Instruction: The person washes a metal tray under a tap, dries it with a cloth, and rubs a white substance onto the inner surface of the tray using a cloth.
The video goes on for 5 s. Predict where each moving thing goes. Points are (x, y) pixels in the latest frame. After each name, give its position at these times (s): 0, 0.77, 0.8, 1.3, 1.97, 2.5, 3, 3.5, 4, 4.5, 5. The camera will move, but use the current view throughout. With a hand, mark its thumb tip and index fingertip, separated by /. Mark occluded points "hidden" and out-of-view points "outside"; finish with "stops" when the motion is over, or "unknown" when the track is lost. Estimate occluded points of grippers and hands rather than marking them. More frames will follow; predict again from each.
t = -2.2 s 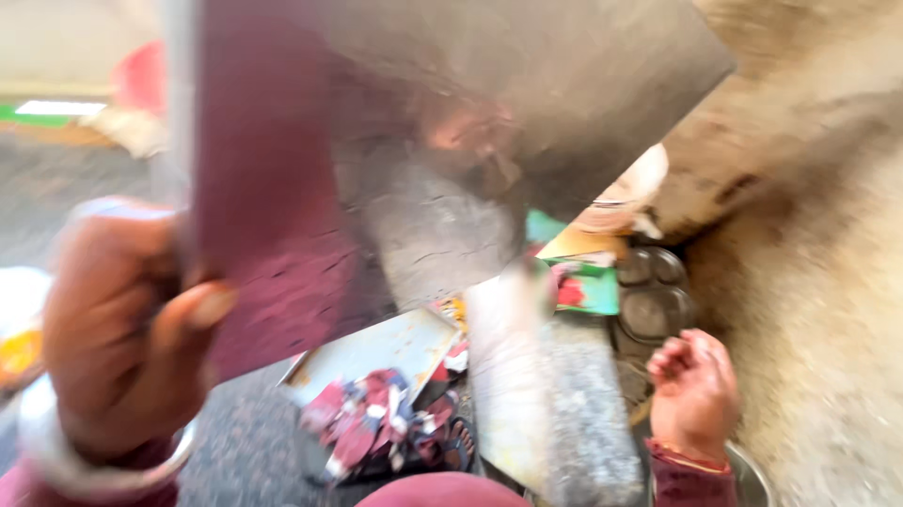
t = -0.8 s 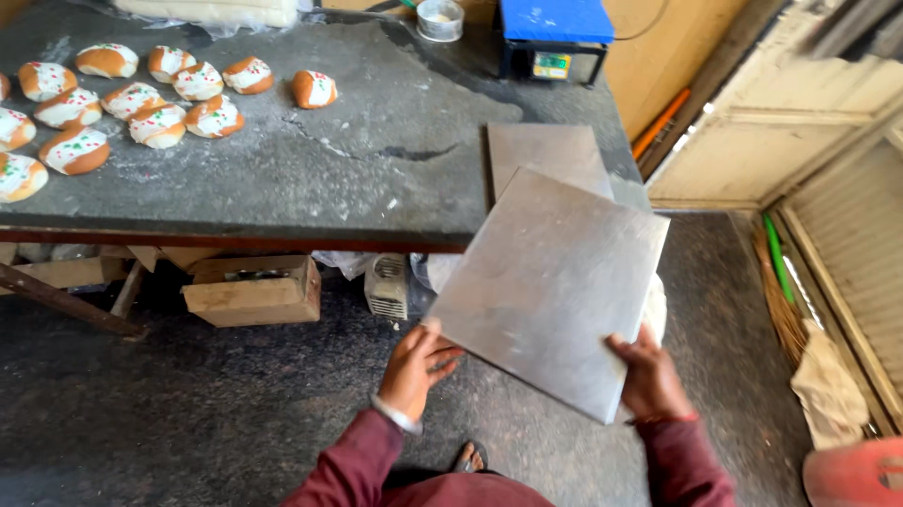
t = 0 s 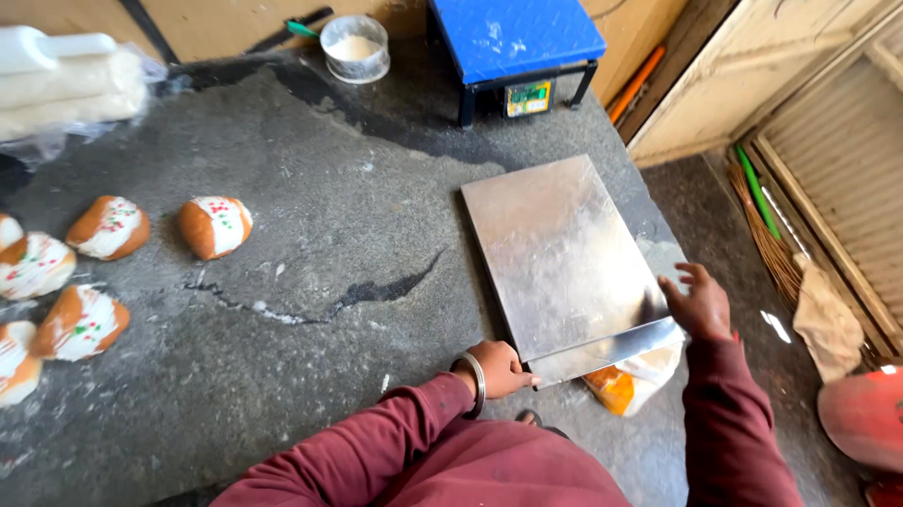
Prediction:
flat steel tray: (562, 256) (525, 187) (528, 187) (530, 181) hidden hidden hidden hidden hidden hidden hidden
flat steel tray: (600, 352) (551, 276) (549, 275) hidden hidden hidden hidden hidden hidden hidden hidden
left hand: (533, 379)/(510, 380) (487, 291)/(463, 214) (486, 284)/(462, 207) (543, 357)/(546, 286) outside outside unknown
right hand: (657, 283)/(677, 269) (579, 276)/(595, 274) (575, 272)/(593, 270) (598, 337)/(604, 313) outside outside outside outside outside outside outside

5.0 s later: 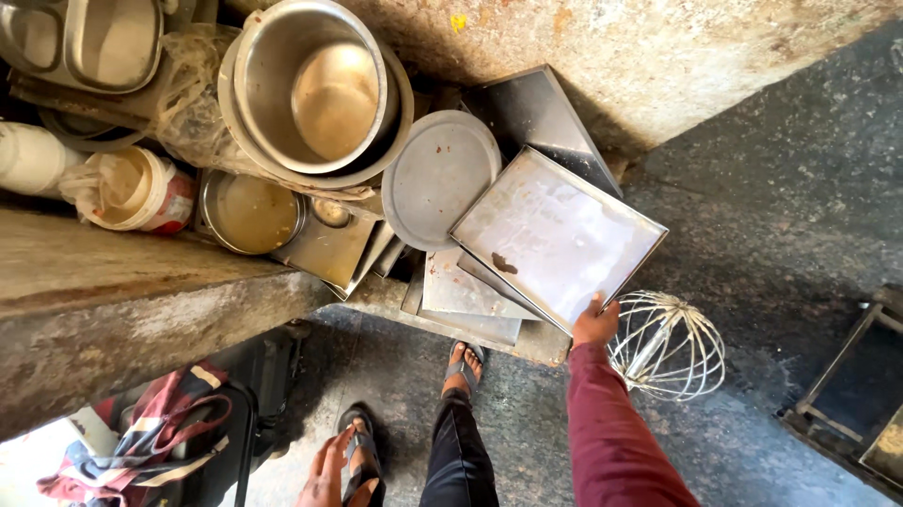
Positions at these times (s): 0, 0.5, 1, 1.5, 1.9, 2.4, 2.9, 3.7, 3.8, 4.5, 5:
rimmed metal baking tray: (559, 239) (564, 255) (557, 293) (500, 271) (493, 255) (515, 280) (396, 289) (258, 176) (292, 193) outside outside
white paper liner: (562, 241) (566, 256) (559, 293) (505, 269) (498, 253) (520, 281) (402, 288) (240, 197) (267, 229) outside outside
round metal plate: (440, 180) (433, 192) (419, 211) (404, 182) (410, 177) (342, 200) (110, 276) outside outside hidden hidden
left hand: (369, 481)/(346, 424) (329, 484)/(297, 426) (318, 493)/(283, 438) (311, 499)/(276, 442) (294, 506)/(254, 451) outside/(206, 487) outside/(173, 505) outside outside outside outside
right hand: (598, 291)/(603, 299) (602, 298)/(607, 308) (604, 340)/(604, 336) (552, 323)/(547, 324) (553, 307)/(551, 298) (594, 298)/(589, 286) (505, 353)/(501, 338) (377, 250)/(392, 251) (442, 319)/(440, 299) outside outside/(14, 449)

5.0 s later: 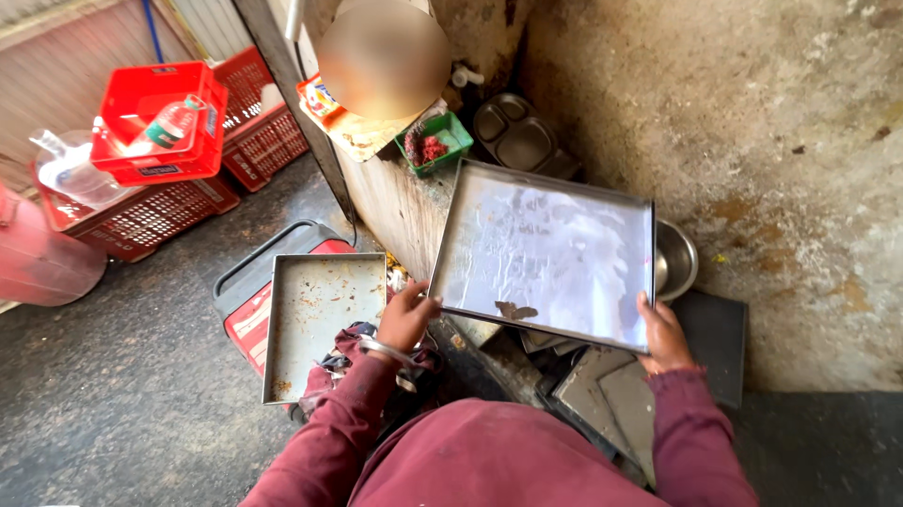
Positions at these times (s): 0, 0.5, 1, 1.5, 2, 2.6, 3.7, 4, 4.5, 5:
rimmed metal baking tray: (546, 256) (515, 241) (507, 241) (504, 240) (504, 240) (504, 240) (504, 240) (504, 240) (541, 260) (512, 260)
white paper liner: (550, 258) (529, 249) (497, 241) (480, 233) (513, 211) (515, 232) (358, 206) (351, 283) stops
left hand: (436, 300)/(432, 282) (422, 303)/(425, 296) (416, 292)/(405, 277) (395, 293)/(382, 272) (399, 294)/(390, 283) (381, 294)/(374, 283) (344, 302)/(344, 296) (347, 325)/(346, 319) (405, 300)/(405, 298) (413, 276)/(413, 268)
right hand: (642, 293)/(625, 291) (593, 302)/(615, 298) (521, 263)/(526, 255) (506, 232)/(538, 212) (564, 194)/(565, 181) (537, 239)/(546, 210) (368, 259)/(352, 225) (483, 226)/(485, 221) (637, 276)/(663, 256) (624, 285)/(624, 260)

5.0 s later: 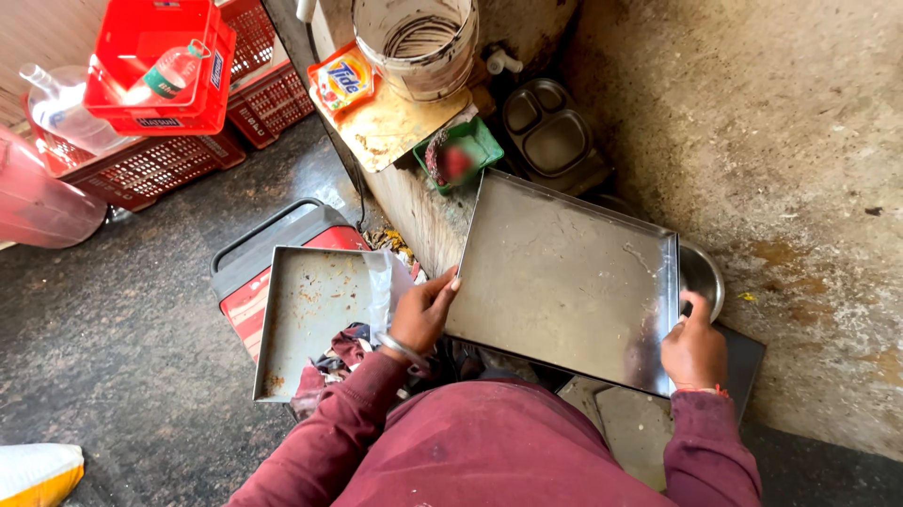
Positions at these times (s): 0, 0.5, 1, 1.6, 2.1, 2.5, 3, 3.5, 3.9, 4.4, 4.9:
rimmed metal baking tray: (567, 282) (570, 280) (722, 61) outside outside (656, 115) (616, 116) (603, 78) (622, 63) (618, 68) (596, 82)
rimmed metal baking tray: hidden hidden (646, 257) (606, 142) (579, 143) (578, 65) stops
white plastic tap: (501, 61) (501, 61) (501, 61) (501, 61) (501, 61) (501, 61) outside outside outside stops
left hand: (457, 285)/(456, 270) (472, 265)/(462, 249) (623, 79)/(617, 29) outside outside (599, 78)/(598, 62) outside outside/(516, 18) outside (559, 21)/(550, 26) (576, 12)/(557, 22)
right hand: (680, 323)/(687, 296) (686, 318)/(663, 316) (724, 283)/(706, 279) (619, 172)/(619, 183) (589, 140)/(576, 154) (722, 154)/(695, 164) (666, 153)/(647, 164) (648, 115)/(634, 124) (652, 123)/(636, 132) (660, 122)/(647, 133) (644, 130)/(627, 140)

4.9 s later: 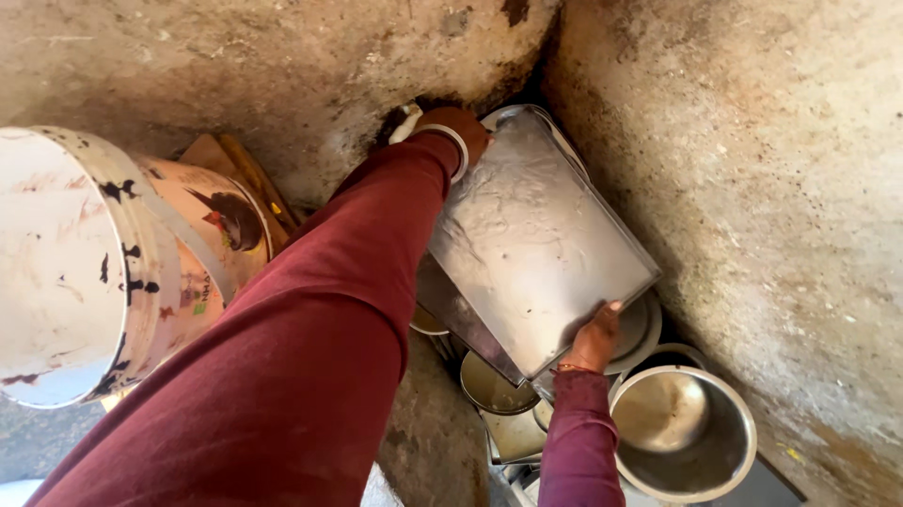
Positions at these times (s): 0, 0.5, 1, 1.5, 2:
rimmed metal baking tray: (536, 242) (539, 247) (549, 232) (574, 201) (543, 287)
left hand: (491, 141)/(469, 148) (473, 143)/(472, 142) (494, 138)/(481, 137) (580, 97)/(566, 95) (554, 207)/(537, 195)
right hand: (618, 303)/(598, 298) (605, 306)/(584, 302) (609, 319)/(596, 307) (597, 291)/(593, 284) (591, 300)/(593, 286)

